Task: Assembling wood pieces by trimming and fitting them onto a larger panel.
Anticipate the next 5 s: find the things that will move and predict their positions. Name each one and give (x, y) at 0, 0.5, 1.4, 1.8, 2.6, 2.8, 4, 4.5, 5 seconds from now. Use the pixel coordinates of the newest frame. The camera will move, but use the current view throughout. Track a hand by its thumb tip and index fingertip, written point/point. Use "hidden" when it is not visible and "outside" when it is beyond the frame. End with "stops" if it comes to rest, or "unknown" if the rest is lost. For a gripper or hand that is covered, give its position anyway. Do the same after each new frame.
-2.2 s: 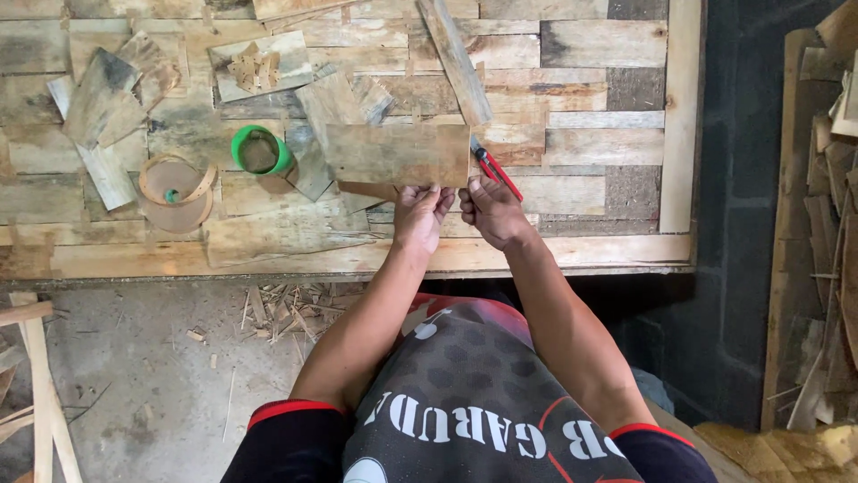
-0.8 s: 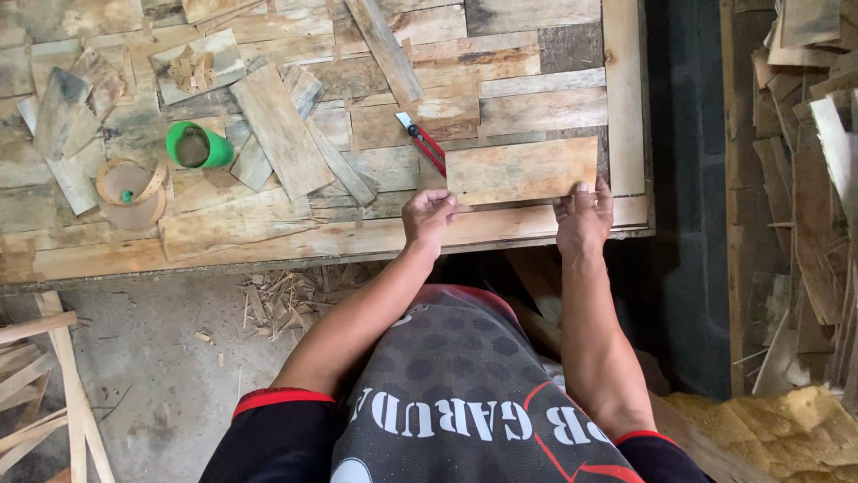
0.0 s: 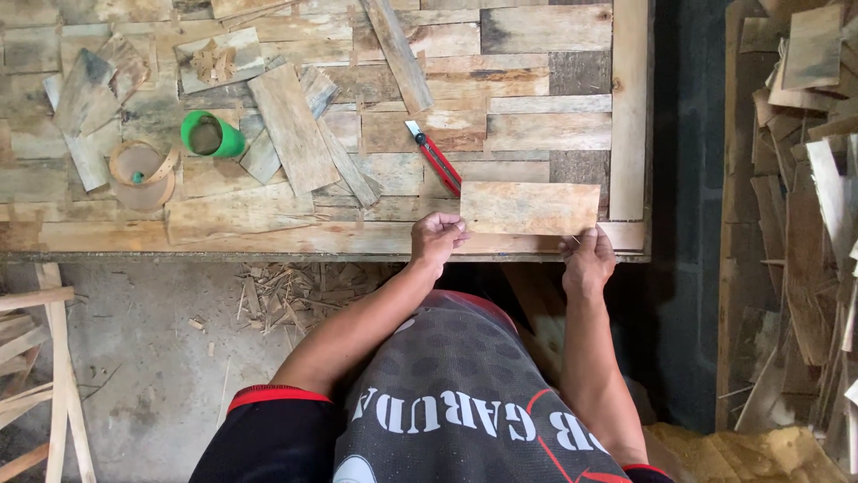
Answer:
wide tan veneer sheet with orange stain: (530, 208) (450, 192) (299, 138) (294, 63) outside outside hidden hidden hidden
pale beige veneer sheet: (294, 129) (294, 129) (294, 129) (294, 129) (279, 124) (284, 131) (248, 9) (248, 9) hidden
left hand: (460, 223)/(461, 220) (385, 202)/(385, 201) (277, 130)/(280, 128) (292, 85)/(294, 88) (338, 162)/(293, 149) (339, 167)/(287, 148) (292, 47)/(281, 43) (342, 211)/(335, 205) (326, 222)/(317, 210)
right hand: (591, 228)/(585, 222) (519, 215)/(513, 219) (475, 232)/(475, 224) (475, 238)/(476, 231) (465, 238)/(467, 230) (464, 238)/(465, 230) (478, 245)/(479, 238) (479, 223)/(486, 213) (423, 217)/(427, 194)

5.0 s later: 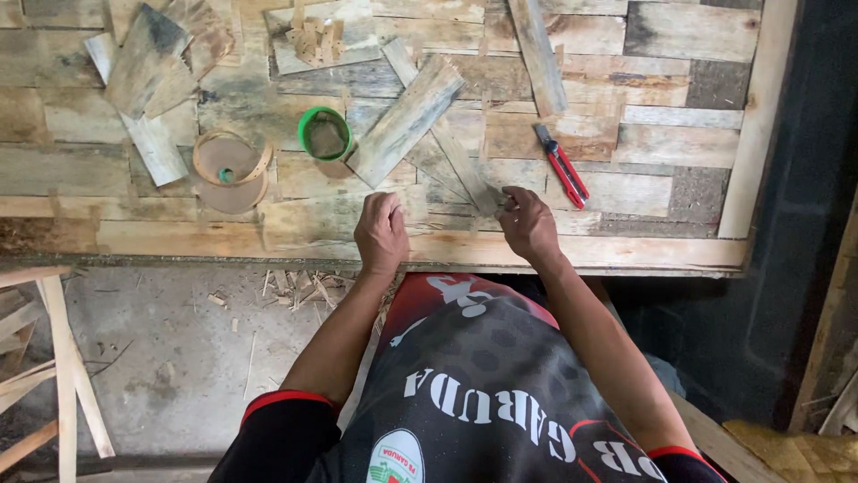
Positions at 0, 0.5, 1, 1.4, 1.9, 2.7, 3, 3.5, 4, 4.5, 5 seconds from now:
veneer piece with blue-grey streak: (405, 121) (404, 130) (395, 126) (406, 115) (401, 116) outside outside outside hidden hidden hidden
long tan veneer sheet with split end: (335, 223) (335, 223) (335, 223) (335, 223) (335, 223) (335, 223) (335, 223) (335, 223) (335, 223) (366, 244) (404, 234)
red utility knife: (562, 166) (562, 166) (562, 166) (562, 166) (534, 178) (534, 181) (535, 177) (527, 182) (524, 191) (516, 200) (528, 215)
left hand: (401, 209)/(395, 196) (406, 189)/(392, 155) (395, 201)/(380, 171) (391, 167)/(381, 136) (402, 170)/(370, 128) outside (343, 4)/outside (398, 248)/(392, 214) (396, 251)/(389, 204) (429, 253)/(411, 207) (460, 246)/(446, 208)
right hand: (501, 214)/(506, 190) (482, 219)/(489, 186) (473, 220)/(476, 183) (534, 187)/(561, 147) (548, 185)/(554, 159) (541, 203)/(547, 175) (542, 202)/(548, 174) (546, 199)/(548, 171) (548, 199)/(548, 173) (528, 210)/(543, 177) (536, 216)/(541, 204)

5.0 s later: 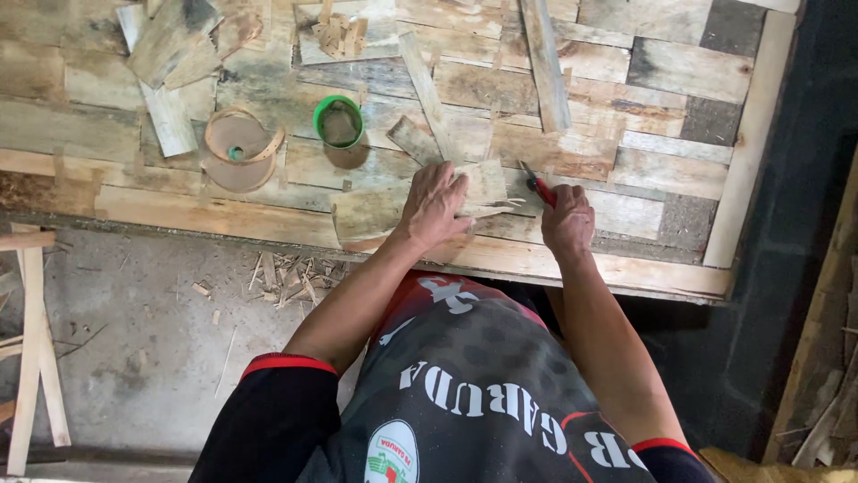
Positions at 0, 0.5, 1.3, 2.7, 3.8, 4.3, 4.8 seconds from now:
long tan veneer sheet with split end: (418, 203) (491, 181) (482, 170) (475, 156) (472, 157) (472, 155) (465, 156)
red utility knife: (543, 190) (613, 227) (607, 209) (568, 174) (565, 190) (564, 193) (553, 202)
left hand: (471, 223)/(462, 183) (531, 213)/(539, 175) (527, 210)/(544, 167) (515, 186)/(542, 164) (517, 194)/(538, 168) (520, 196)/(539, 171) (510, 194)/(534, 173)
right hand: (548, 207)/(554, 195) (588, 243)/(599, 234) (573, 232)/(585, 202) (565, 213)/(556, 175) (557, 232)/(557, 193) (553, 224)/(555, 196) (543, 245)/(550, 205)

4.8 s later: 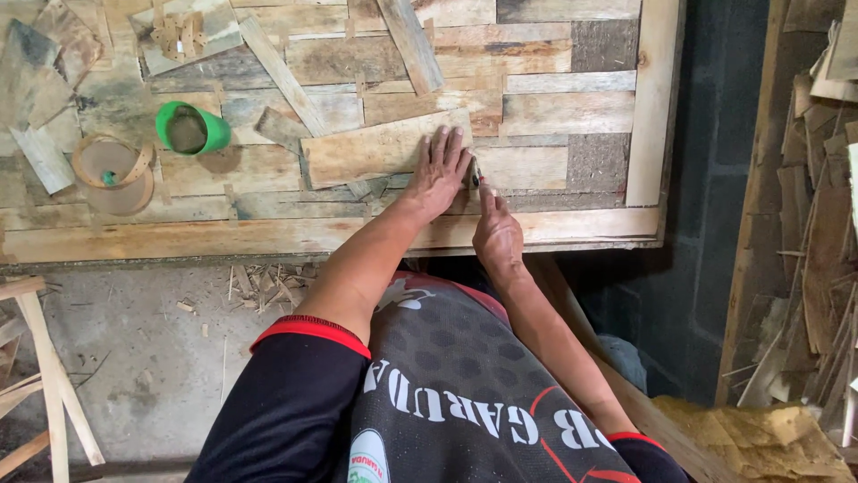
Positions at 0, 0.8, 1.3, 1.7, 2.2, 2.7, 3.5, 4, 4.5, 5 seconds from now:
long tan veneer sheet with split end: (386, 149) (386, 147) (386, 147) (388, 146) (391, 147) (409, 160) (400, 131) (368, 132) (417, 176) (470, 164)
red utility knife: (477, 181) (478, 168) (482, 180) (493, 184) (491, 206) (487, 203) (489, 201) (491, 198) (528, 214) (569, 211)
left hand: (448, 175)/(469, 146) (448, 177)/(466, 146) (448, 175)/(466, 147) (447, 179)/(469, 145) (434, 166)/(438, 102) (460, 190)/(460, 123) (380, 145)/(376, 140) (367, 152)/(352, 137) (412, 194)/(404, 179) (384, 158)/(380, 149)
right hand: (490, 223)/(488, 179) (491, 208)/(486, 165) (498, 206)/(492, 178) (505, 207)/(502, 178) (502, 214)/(506, 205) (505, 152)/(501, 129) (492, 197)/(505, 184) (498, 210)/(513, 191) (507, 201)/(517, 195) (556, 188)/(561, 184)

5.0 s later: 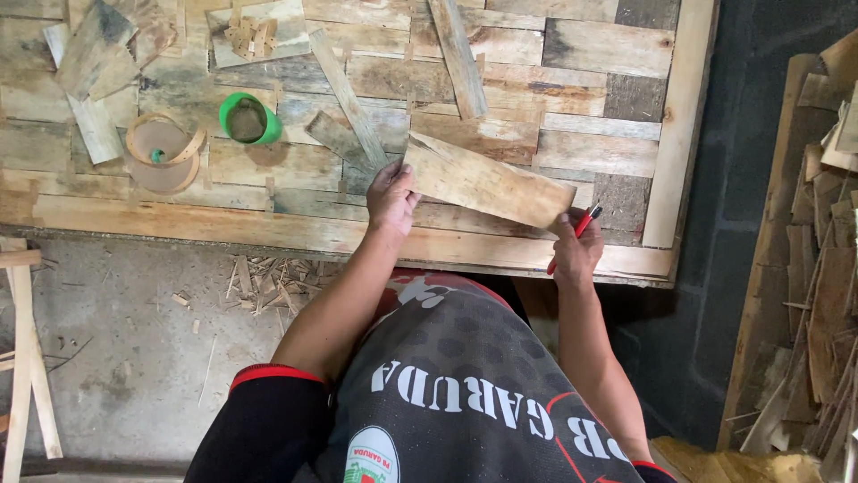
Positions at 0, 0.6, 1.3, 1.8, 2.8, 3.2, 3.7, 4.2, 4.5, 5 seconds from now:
long tan veneer sheet with split end: (487, 184) (529, 182) (551, 185) (561, 158) (484, 116) (479, 118) stops
narrow grey wood strip: (457, 54) (457, 54) (443, 39) (439, 9) (330, 50) stops
red utility knife: (576, 232) (611, 236) (624, 244) (635, 219) (573, 149) (576, 141) stops
left hand: (409, 167)/(405, 160) (434, 150)/(433, 157) (454, 117)/(468, 96) (442, 108)/(444, 81) (432, 187)/(422, 147) (437, 187)/(421, 144) stops
right hand: (562, 214)/(567, 212) (598, 216)/(609, 206) (615, 227)/(631, 218) (626, 202)/(637, 197) (556, 134)/(564, 130) (558, 143)/(564, 136) (560, 137)/(562, 135) (558, 144)/(558, 134) (556, 146)/(552, 134) (564, 145)/(567, 132)

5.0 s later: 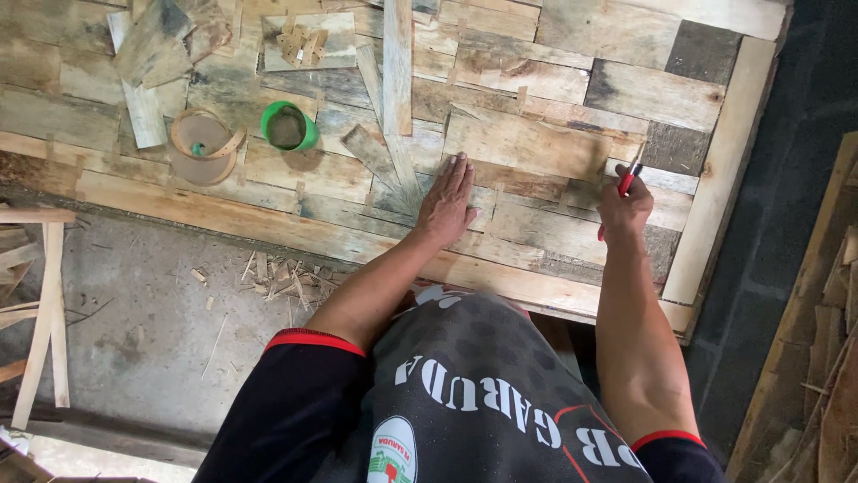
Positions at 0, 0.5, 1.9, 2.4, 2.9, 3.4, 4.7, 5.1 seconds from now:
narrow grey wood strip: (398, 63) (409, 48) (510, 197) (578, 199) (612, 232) (598, 224) (568, 181) (569, 180)
red utility knife: (626, 182) (623, 251) (580, 265) (580, 260) (607, 278) (594, 266) (551, 248) (551, 249)
left hand: (479, 210)/(469, 163) (418, 120)/(392, 94) (484, 167)/(488, 138) (550, 247)/(548, 252) (530, 216)/(542, 192) (537, 182)/(544, 163) (529, 176)/(558, 164) (522, 174)/(560, 167)
right hand: (611, 182)/(616, 169) (606, 240)/(612, 232) (564, 252)/(571, 241) (570, 243)/(562, 226) (597, 266)/(608, 258) (565, 256)/(591, 261) (536, 249)/(571, 228) (533, 245)/(571, 229)

